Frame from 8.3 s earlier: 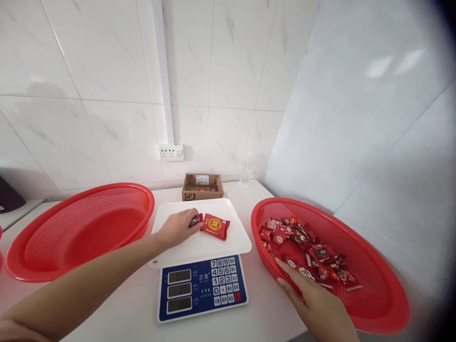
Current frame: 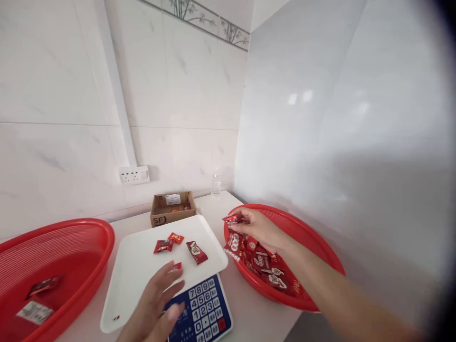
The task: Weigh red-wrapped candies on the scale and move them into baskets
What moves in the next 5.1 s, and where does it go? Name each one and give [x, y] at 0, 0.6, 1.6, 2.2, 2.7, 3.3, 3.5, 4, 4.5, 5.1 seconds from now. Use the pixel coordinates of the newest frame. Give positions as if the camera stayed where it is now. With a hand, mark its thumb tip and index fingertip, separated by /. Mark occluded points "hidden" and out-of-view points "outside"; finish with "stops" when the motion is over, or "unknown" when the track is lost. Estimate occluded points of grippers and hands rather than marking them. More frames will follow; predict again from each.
long dark red candy with checkered end: [234, 244] [152, 266] [111, 314] [107, 315] [122, 299] [138, 272] [122, 271] [103, 296] [109, 314] outside
red candy with white round logo: [234, 220] [177, 237] [177, 260] stops
small orange-red candy: hidden hidden hidden hidden [114, 288] [138, 270] [144, 265] stops
left hand: [176, 286]/[173, 259] [159, 264]/[162, 255] [121, 313]/[124, 292] [118, 312]/[122, 287] [128, 301]/[133, 277] [143, 276]/[142, 256] [127, 279]/[122, 258] [98, 305]/[99, 292] [91, 309]/[99, 308] outside
right hand: [229, 228]/[230, 221] [178, 245]/[178, 240] [285, 286]/[287, 274] [294, 278]/[296, 275] [294, 278]/[295, 276] [295, 279]/[295, 277] [295, 279]/[294, 277] [295, 279]/[294, 276] [296, 279]/[294, 276] outside

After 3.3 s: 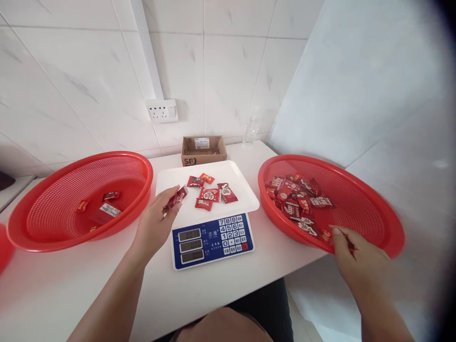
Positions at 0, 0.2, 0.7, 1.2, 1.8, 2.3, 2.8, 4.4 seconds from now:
long dark red candy with checkered end: [176, 199] [162, 195] [150, 210] [157, 223] [232, 275] hidden hidden hidden
left hand: [180, 202]/[177, 187] [167, 202]/[160, 185] [147, 216]/[146, 206] [142, 218]/[148, 217] [233, 283]/[233, 274] [213, 276]/[218, 269] [211, 203]/[198, 172] unknown
right hand: [337, 232]/[332, 230] [337, 232]/[331, 229] [337, 231]/[332, 229] [337, 232]/[332, 228] [252, 279]/[237, 272] [327, 223]/[338, 202] [296, 233]/[294, 221] [292, 237]/[291, 223]

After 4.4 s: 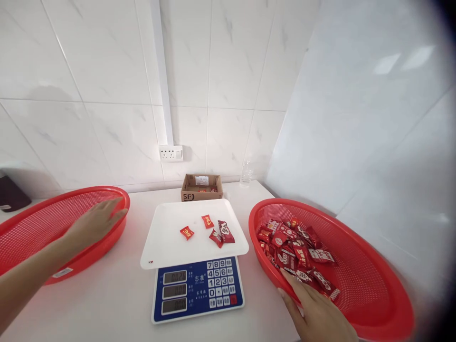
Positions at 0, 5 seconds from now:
right hand: [281, 290]/[282, 273] [198, 213]/[204, 209]

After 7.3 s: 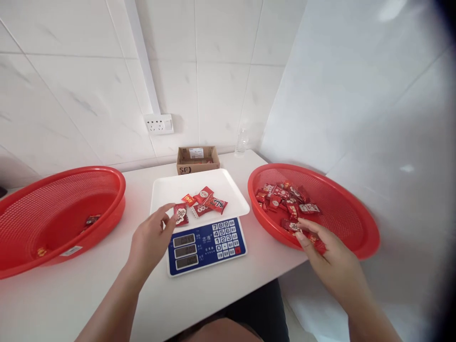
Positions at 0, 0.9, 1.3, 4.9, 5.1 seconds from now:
red plastic basket with white label: [61, 217] [61, 217] [64, 214] outside outside
left hand: [176, 215]/[175, 206] [134, 222]/[127, 210] [132, 213]/[119, 205] unknown
right hand: [298, 233]/[296, 222] [285, 230]/[286, 222] [285, 230]/[286, 221] [282, 230]/[281, 224] [282, 231]/[281, 225]

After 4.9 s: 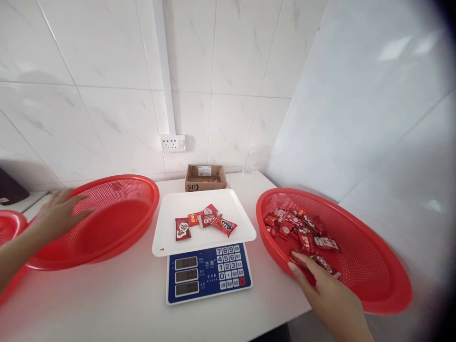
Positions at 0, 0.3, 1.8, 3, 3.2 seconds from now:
red candy with black and white lettering: [224, 225] [224, 225] [224, 225] [203, 193] [206, 204]
dark red candy with white picture: [183, 228] [183, 228] [93, 240] stops

